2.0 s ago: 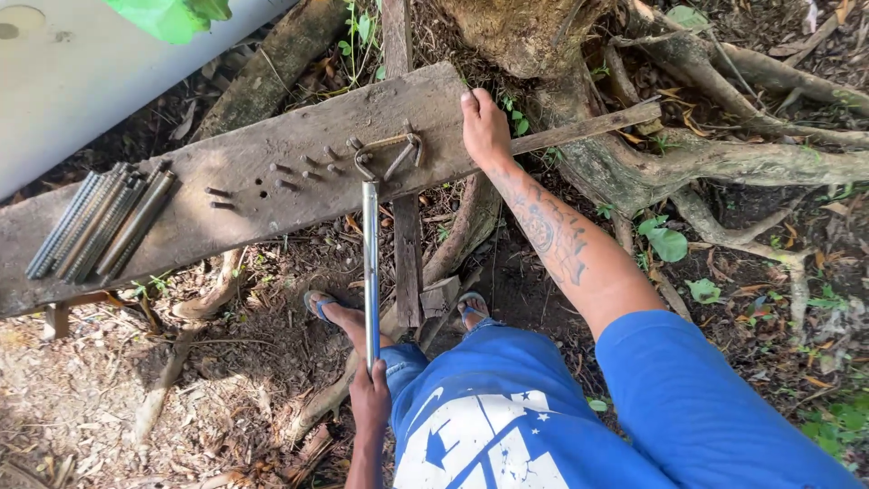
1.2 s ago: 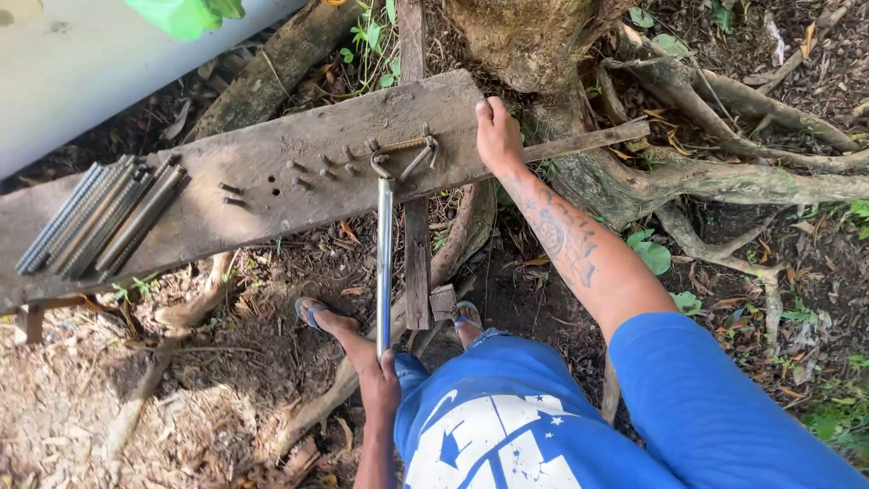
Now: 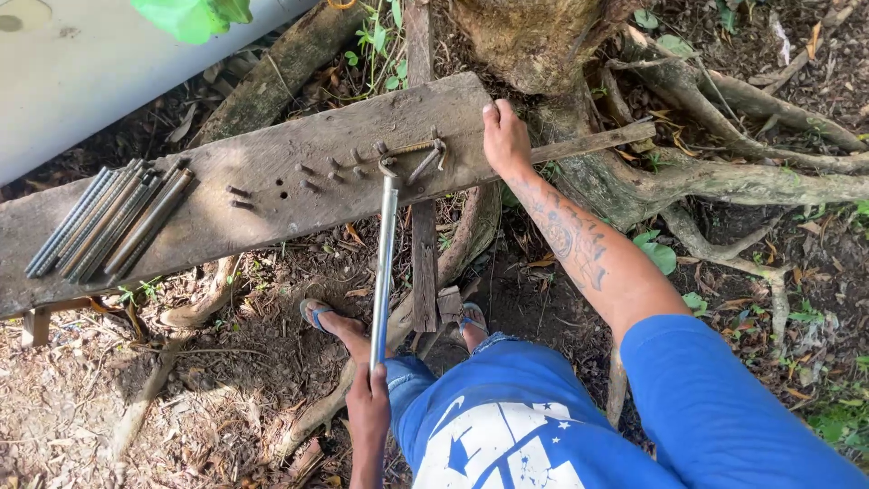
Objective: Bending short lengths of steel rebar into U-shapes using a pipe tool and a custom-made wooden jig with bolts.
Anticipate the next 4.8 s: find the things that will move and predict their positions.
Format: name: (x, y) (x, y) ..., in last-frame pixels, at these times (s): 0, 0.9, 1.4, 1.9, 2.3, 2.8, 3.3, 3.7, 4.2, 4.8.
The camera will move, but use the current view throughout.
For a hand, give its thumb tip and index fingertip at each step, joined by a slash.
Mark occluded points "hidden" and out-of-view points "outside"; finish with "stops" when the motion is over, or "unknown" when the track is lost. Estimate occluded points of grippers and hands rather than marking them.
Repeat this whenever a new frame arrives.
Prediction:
silver steel pipe: (383, 289) (395, 307) (465, 274) (453, 247) (467, 251) (449, 261) (519, 224) (489, 256) (480, 258) (451, 267)
bent rebar piece: (414, 151) (445, 139) (489, 108) (459, 103) (460, 124) stops
left hand: (378, 370)/(381, 377) (387, 411)/(398, 362) (492, 336)/(476, 307) (502, 302)/(488, 306) (504, 312)/(492, 316) (540, 318)/(525, 307) (534, 260)/(537, 277) (500, 304)/(503, 315) (492, 327)/(483, 325) (454, 344)/(439, 334)
right hand: (489, 104)/(491, 121) (486, 101)/(483, 119) (497, 74)/(497, 89) (502, 64)/(499, 74) (501, 67)/(502, 82) (549, 99)/(508, 113) (572, 285)/(567, 295) (555, 287)/(552, 291) (487, 213)/(482, 224) (458, 217)/(457, 225)

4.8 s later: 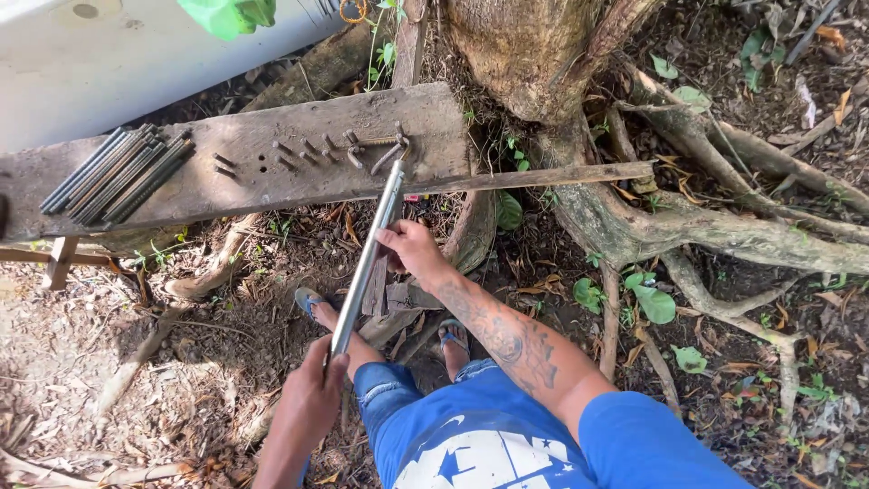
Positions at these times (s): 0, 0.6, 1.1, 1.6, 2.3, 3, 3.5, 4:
silver steel pipe: (361, 278) (359, 264) (371, 275) (372, 282) (398, 283) (359, 304) (372, 316) (368, 265)
bent rebar piece: (379, 147) (379, 147) (386, 176) (396, 179) (407, 179) stops
left hand: (344, 352)/(338, 340) (320, 351)/(307, 327) (345, 341)/(334, 326) (343, 342)/(329, 339) (372, 354)/(357, 357) (345, 395)/(353, 400) (361, 411)/(363, 412) (345, 351)/(333, 348)
right hand: (378, 232)/(380, 240) (382, 228)/(376, 243) (408, 245)/(406, 251) (471, 151)/(478, 151) (484, 149)/(487, 153) (479, 143)/(484, 149) stops

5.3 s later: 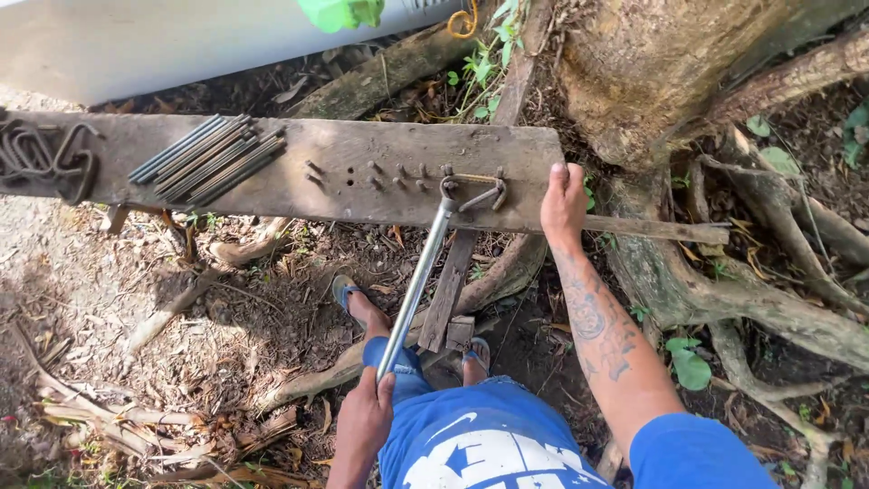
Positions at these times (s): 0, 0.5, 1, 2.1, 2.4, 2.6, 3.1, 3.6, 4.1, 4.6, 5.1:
silver steel pipe: (410, 302) (436, 333) (444, 319) (422, 301) (409, 285) (406, 282) (422, 280) (433, 274) (433, 278) (429, 291) (432, 268)
bent rebar piece: (474, 183) (478, 191) (478, 191) (478, 191) (478, 191) (478, 191) (494, 170) (498, 166) (496, 167) (494, 173) (501, 172)
left hand: (390, 380)/(381, 387) (417, 396)/(410, 398) (431, 389)/(428, 390) (399, 387)/(395, 393) (381, 364)/(381, 376) (373, 354)/(365, 361) (394, 342)/(387, 343) (407, 337)/(400, 339) (406, 349)/(402, 350) (400, 370)/(398, 381) (405, 329)/(399, 327)

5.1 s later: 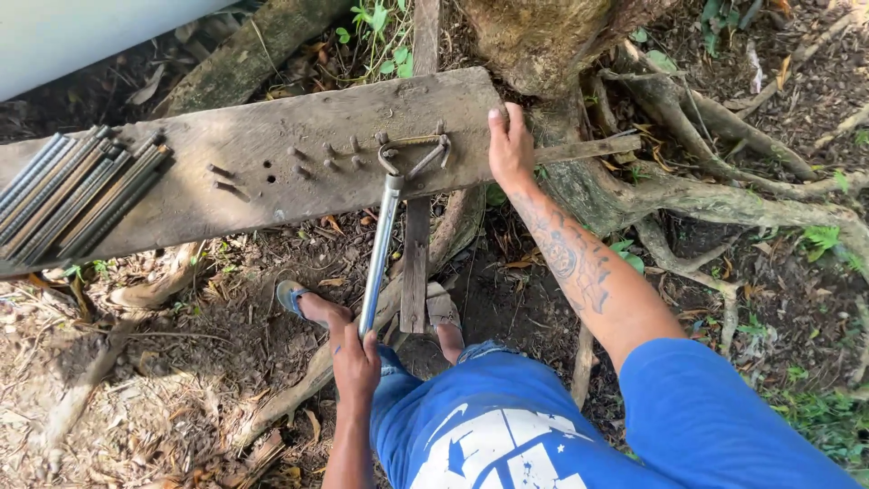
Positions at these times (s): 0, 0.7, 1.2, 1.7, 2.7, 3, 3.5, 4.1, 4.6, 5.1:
silver steel pipe: (376, 264) (373, 264) (395, 304) (396, 289) (392, 273) (392, 274) (387, 290) (399, 287) (412, 266) (457, 249)
bent rebar piece: (414, 145) (415, 152) (416, 146) (412, 136) (399, 142) (404, 146) (411, 144) (410, 144) (395, 141) (382, 139)
left hand: (371, 332)/(364, 332) (366, 316)/(355, 317) (401, 387)/(412, 382) (402, 382)/(424, 371) (420, 340)/(399, 335) (414, 345)/(398, 348) (424, 378)/(420, 387) (439, 375)/(433, 394) (468, 340)/(463, 357) (528, 285)/(527, 296)
right hand: (497, 108)/(506, 99) (496, 110)/(500, 109) (497, 109)/(506, 102) (488, 101)/(492, 103) (479, 108)/(477, 116) (481, 111)/(482, 116) (474, 115)/(478, 114) (469, 116)/(473, 120) (469, 112)/(474, 108) (466, 109)/(469, 108)

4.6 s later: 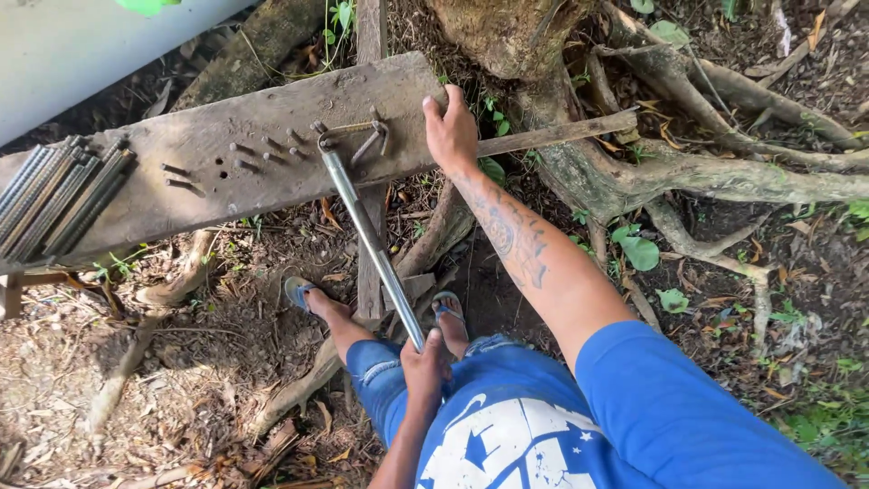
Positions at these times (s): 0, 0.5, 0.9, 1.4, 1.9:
silver steel pipe: (380, 258) (423, 240) (429, 256) (421, 236) (421, 248)
bent rebar piece: (353, 133) (344, 131) (341, 123) (328, 129) (337, 141)
left hand: (436, 331)/(432, 348) (495, 276)/(495, 288) (499, 303)/(506, 307) (474, 272)/(485, 281) (391, 221)/(410, 216)
right hand: (430, 98)/(438, 93) (424, 96)/(432, 94) (428, 81)/(443, 78) (494, 247)/(504, 241) (497, 329)/(511, 332)

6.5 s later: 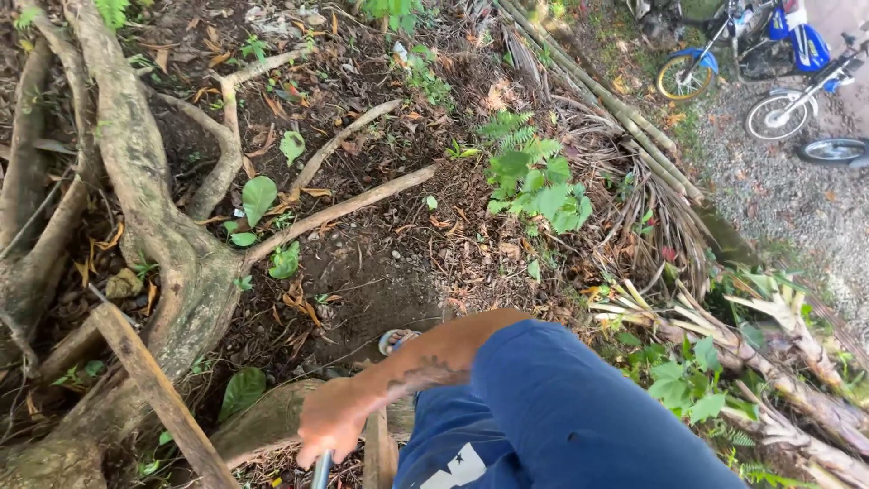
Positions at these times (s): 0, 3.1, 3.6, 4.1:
silver steel pipe: (320, 475) (307, 444) (260, 458) (224, 477)
right hand: (332, 466)/(322, 457) (344, 404)/(327, 402) (307, 427)/(301, 409) (294, 352)/(271, 354)

